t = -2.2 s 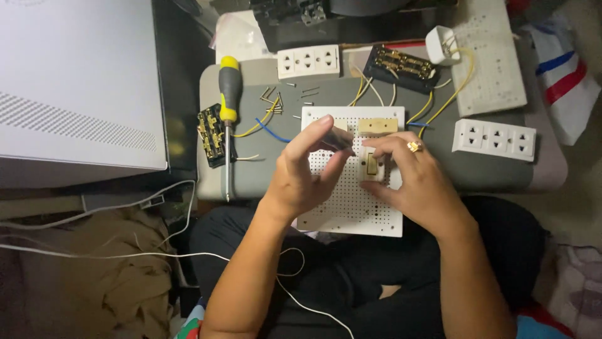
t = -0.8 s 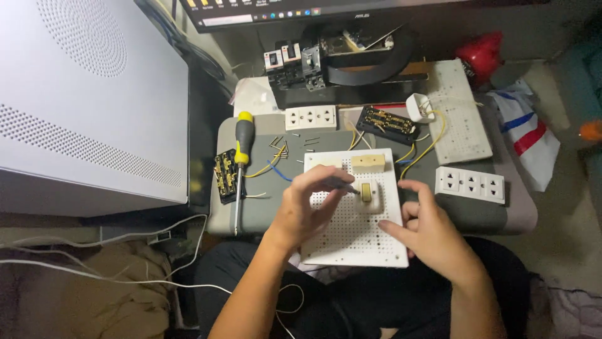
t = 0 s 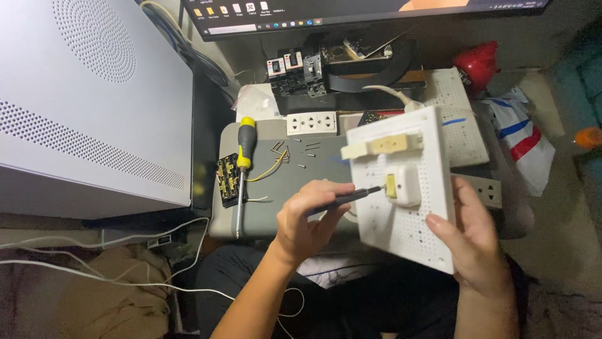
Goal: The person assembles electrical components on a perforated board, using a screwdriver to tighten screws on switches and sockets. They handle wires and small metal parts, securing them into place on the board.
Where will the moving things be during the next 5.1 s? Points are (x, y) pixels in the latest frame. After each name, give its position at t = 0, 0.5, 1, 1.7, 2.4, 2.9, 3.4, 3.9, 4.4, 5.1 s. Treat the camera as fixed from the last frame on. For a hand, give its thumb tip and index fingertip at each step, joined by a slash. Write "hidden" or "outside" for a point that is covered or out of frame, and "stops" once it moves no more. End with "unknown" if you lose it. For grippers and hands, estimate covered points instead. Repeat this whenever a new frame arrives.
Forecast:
white perforated board with mounted switch and fuses: (401, 188) (407, 183) (386, 189) (385, 191) (386, 188) (390, 192) (387, 191) (391, 197) stops
small black screwdriver: (344, 199) (342, 194) (327, 209) (334, 207) (333, 207) (333, 210) stops
left hand: (345, 207)/(329, 200) (334, 201)/(335, 195) (325, 211)/(331, 200) (333, 212)/(337, 201) (333, 209)/(334, 200) (335, 215)/(336, 203) (334, 216)/(338, 203) (337, 218)/(339, 210) (335, 220)/(334, 211) (339, 221)/(339, 209)
right hand: (431, 218)/(433, 176) (430, 215)/(417, 167) (402, 220)/(378, 178) (404, 218)/(377, 184) (407, 212)/(380, 176) (406, 221)/(381, 189) (402, 219)/(380, 188) (404, 230)/(383, 197) stops

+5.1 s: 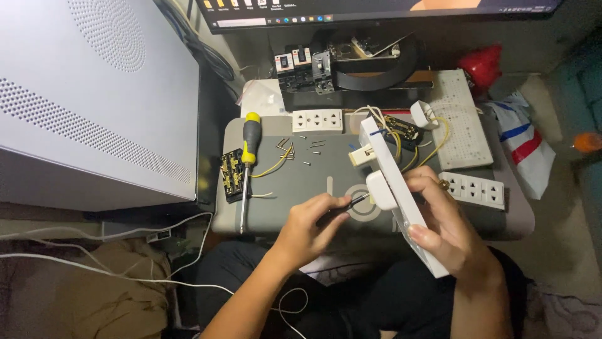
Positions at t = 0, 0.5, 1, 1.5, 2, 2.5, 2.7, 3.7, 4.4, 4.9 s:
left hand: (346, 218)/(347, 205) (343, 214)/(347, 203) (346, 216)/(348, 212) (346, 218)/(345, 212) (346, 219)/(346, 208) (349, 216)/(346, 214) (348, 216)/(344, 211) (351, 215)/(350, 209) (339, 219)/(332, 214) (391, 234)/(349, 212)
right hand: (411, 228)/(391, 196) (409, 230)/(391, 198) (413, 236)/(394, 203) (413, 236)/(394, 202) (415, 233)/(396, 201) (415, 237)/(395, 202) (414, 234)/(395, 202) (425, 232)/(402, 196) (415, 238)/(403, 200) (428, 230)/(407, 201)

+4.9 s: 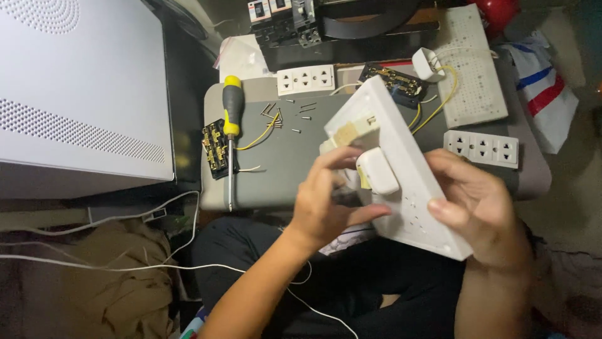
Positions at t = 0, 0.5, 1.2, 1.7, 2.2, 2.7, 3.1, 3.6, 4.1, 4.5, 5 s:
white perforated board with mounted switch and fuses: (397, 171) (391, 174) (383, 176) (381, 176) (409, 146) (403, 149) (398, 160) (403, 157) (404, 146) (410, 152) (413, 159)
small black screwdriver: (339, 191) (362, 189) (362, 188) (349, 190) (355, 182) (357, 182) (350, 180) (352, 192) (354, 198) (367, 206) (365, 207)
left hand: (388, 209)/(341, 187) (400, 193)/(361, 184) (395, 195)/(356, 187) (368, 198)/(346, 185) (350, 189)/(349, 175) (350, 190)/(349, 176) (345, 188)/(344, 174) (347, 198)/(344, 183) (348, 206)/(357, 193) (366, 218)/(370, 209) (358, 219)/(369, 207)
right hand: (431, 203)/(406, 170) (418, 177)/(408, 149) (400, 181)/(401, 141) (400, 178)/(398, 142) (423, 167)/(449, 117) (416, 170)/(442, 119) (421, 169)/(428, 133) (412, 187)/(445, 135) (401, 196)/(457, 157) (474, 182)/(427, 142) (421, 189)/(404, 170)

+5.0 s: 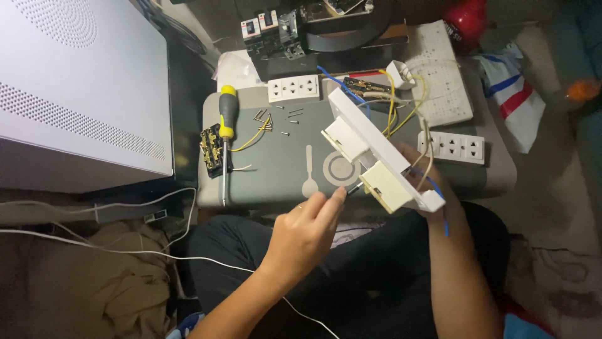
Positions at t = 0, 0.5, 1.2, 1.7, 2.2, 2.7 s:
white perforated board with mounted switch and fuses: (383, 154) (375, 162) (360, 171) (359, 169) (358, 173) (348, 182)
small black screwdriver: (340, 196) (334, 204) (328, 213) (328, 213) (326, 215) (318, 222)
left hand: (333, 207)/(342, 196) (335, 212)/(344, 203) (337, 213)/(339, 210) (327, 215)/(337, 203) (336, 213)/(334, 216) (332, 219)/(332, 210)
right hand: (389, 180)/(377, 165) (383, 180)/(386, 173) (373, 183)/(363, 164) (374, 181)/(356, 155) (371, 184)/(361, 161) (371, 180)/(377, 176)

